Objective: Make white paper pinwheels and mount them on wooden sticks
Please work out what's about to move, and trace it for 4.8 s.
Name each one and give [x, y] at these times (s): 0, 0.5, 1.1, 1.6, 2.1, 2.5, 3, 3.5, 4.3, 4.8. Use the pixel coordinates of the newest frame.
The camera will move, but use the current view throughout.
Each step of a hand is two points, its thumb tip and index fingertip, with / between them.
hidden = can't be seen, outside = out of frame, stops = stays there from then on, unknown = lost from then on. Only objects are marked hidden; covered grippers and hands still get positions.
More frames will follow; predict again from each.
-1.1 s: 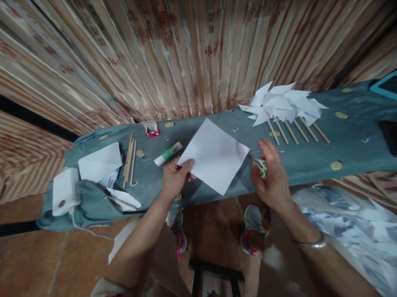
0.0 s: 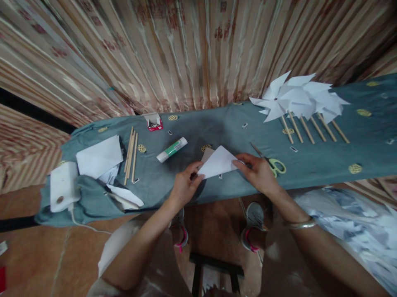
white square paper sheet: [218, 163] [214, 163] [207, 166] [207, 165] [208, 164] [211, 164] [213, 167] [211, 167] [209, 168] [212, 165]
left hand: [202, 175]/[203, 164] [211, 190]/[219, 176] [223, 202]/[223, 179] [222, 201]/[222, 178] [219, 199]/[220, 177] [217, 197]/[220, 178] [194, 203]/[198, 190] [191, 194]/[192, 187] [193, 185]/[195, 165] [206, 189]/[208, 177]
right hand: [234, 162]/[232, 161] [226, 160]/[223, 162] [222, 158]/[220, 160] [222, 158]/[221, 160] [220, 160]/[220, 155] [226, 168]/[233, 150] [246, 160]/[251, 144] [244, 156]/[242, 145] [217, 170]/[216, 154] [231, 164]/[225, 165]

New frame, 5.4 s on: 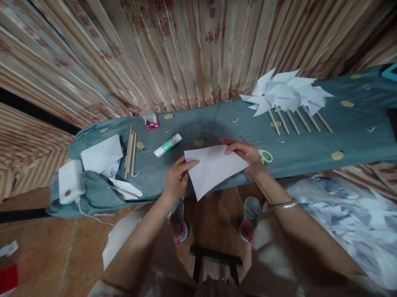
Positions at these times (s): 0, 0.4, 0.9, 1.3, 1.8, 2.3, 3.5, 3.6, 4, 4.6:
white square paper sheet: [213, 167] [198, 163] [213, 166] [214, 162] [213, 160] [211, 156] [211, 155] [211, 155] [211, 156] [211, 161]
left hand: [187, 170]/[198, 162] [180, 165]/[188, 158] [196, 172]/[201, 169] [203, 178]/[206, 177] [197, 168]/[200, 169] [217, 182]/[221, 166] [221, 186]/[219, 165] [220, 186]/[219, 165] [219, 185]/[218, 165] [188, 193]/[188, 175]
right hand: [224, 155]/[225, 156] [223, 167]/[218, 149] [227, 174]/[221, 173] [228, 174]/[223, 173] [227, 158]/[229, 163] [225, 157]/[227, 159] [221, 160]/[227, 153] [220, 162]/[227, 153] [222, 163]/[228, 152] [243, 163]/[233, 158]

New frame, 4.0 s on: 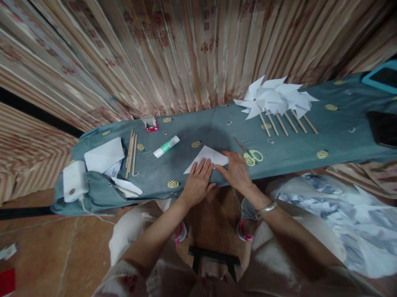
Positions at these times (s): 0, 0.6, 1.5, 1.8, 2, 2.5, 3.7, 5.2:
white square paper sheet: [207, 156] [207, 161] [206, 160] [208, 155] [206, 153] [209, 147] [203, 134] [196, 132]
green-handled scissors: [249, 153] [249, 153] [249, 153] [249, 153] [249, 153] hidden [247, 152] [224, 165]
left hand: [214, 183]/[213, 165] [186, 191]/[185, 174] [189, 185]/[186, 169] [185, 168]/[179, 158] [182, 154]/[185, 152] [197, 153]/[198, 158] [191, 141]/[190, 142] [183, 140]/[184, 141]
right hand: [217, 162]/[223, 153] [236, 162]/[228, 158] [224, 166]/[223, 161] [230, 163]/[229, 163] [233, 158]/[233, 159] [230, 146]/[229, 146] [252, 159]/[251, 155] [225, 171]/[215, 167]

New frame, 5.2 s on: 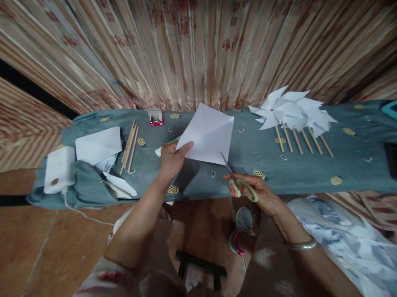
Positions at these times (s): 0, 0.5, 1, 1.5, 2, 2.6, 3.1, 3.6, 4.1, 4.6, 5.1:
white square paper sheet: [207, 135] [208, 135] [208, 135] [209, 136] [209, 135] [209, 136] [213, 139] [218, 142] stops
left hand: [193, 143]/[192, 143] [193, 143]/[193, 143] [194, 143]/[193, 143] [195, 143]/[194, 143] [194, 144]/[194, 145] [194, 143]/[194, 144] [199, 147]/[198, 148] [202, 149]/[201, 151] [203, 151]/[202, 152] [206, 152]/[203, 158] [206, 151]/[203, 158]

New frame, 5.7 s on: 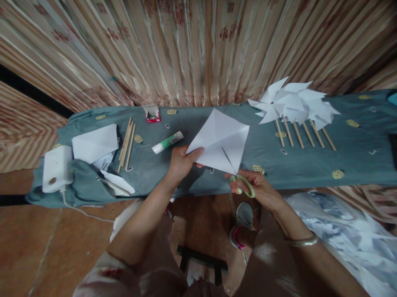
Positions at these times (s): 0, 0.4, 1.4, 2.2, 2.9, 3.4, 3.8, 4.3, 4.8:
white square paper sheet: [219, 140] [219, 140] [218, 140] [222, 158] [224, 139] [212, 137] [194, 128] [196, 128] [198, 129]
green-handled scissors: [237, 175] [237, 175] [236, 174] [277, 151] [255, 144] [239, 149] [229, 168] [220, 179] [220, 180]
left hand: [204, 148]/[202, 156] [204, 148]/[201, 158] [204, 149]/[202, 156] [208, 159]/[202, 164] [240, 183]/[233, 158] [216, 156]/[210, 146] [202, 145]/[194, 135] stops
right hand: [236, 181]/[226, 182] [235, 182]/[225, 182] [231, 182]/[226, 183] [256, 164]/[262, 150] [238, 149]/[246, 145] [225, 152]/[230, 150] [220, 173]/[218, 171] [212, 190]/[213, 187] [212, 191]/[212, 187]

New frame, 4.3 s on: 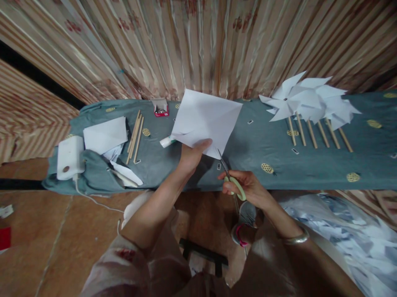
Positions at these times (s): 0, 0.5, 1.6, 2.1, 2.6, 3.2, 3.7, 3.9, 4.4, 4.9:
white square paper sheet: [205, 122] [207, 123] [209, 125] [211, 127] [213, 131] [218, 135] stops
left hand: [212, 140]/[203, 130] [213, 141]/[204, 130] [214, 143]/[206, 131] [215, 146]/[210, 135] [217, 149]/[213, 136] [221, 152]/[216, 141] [222, 155]/[217, 147] [222, 155]/[218, 148] [223, 156]/[219, 146] [222, 154]/[218, 144]

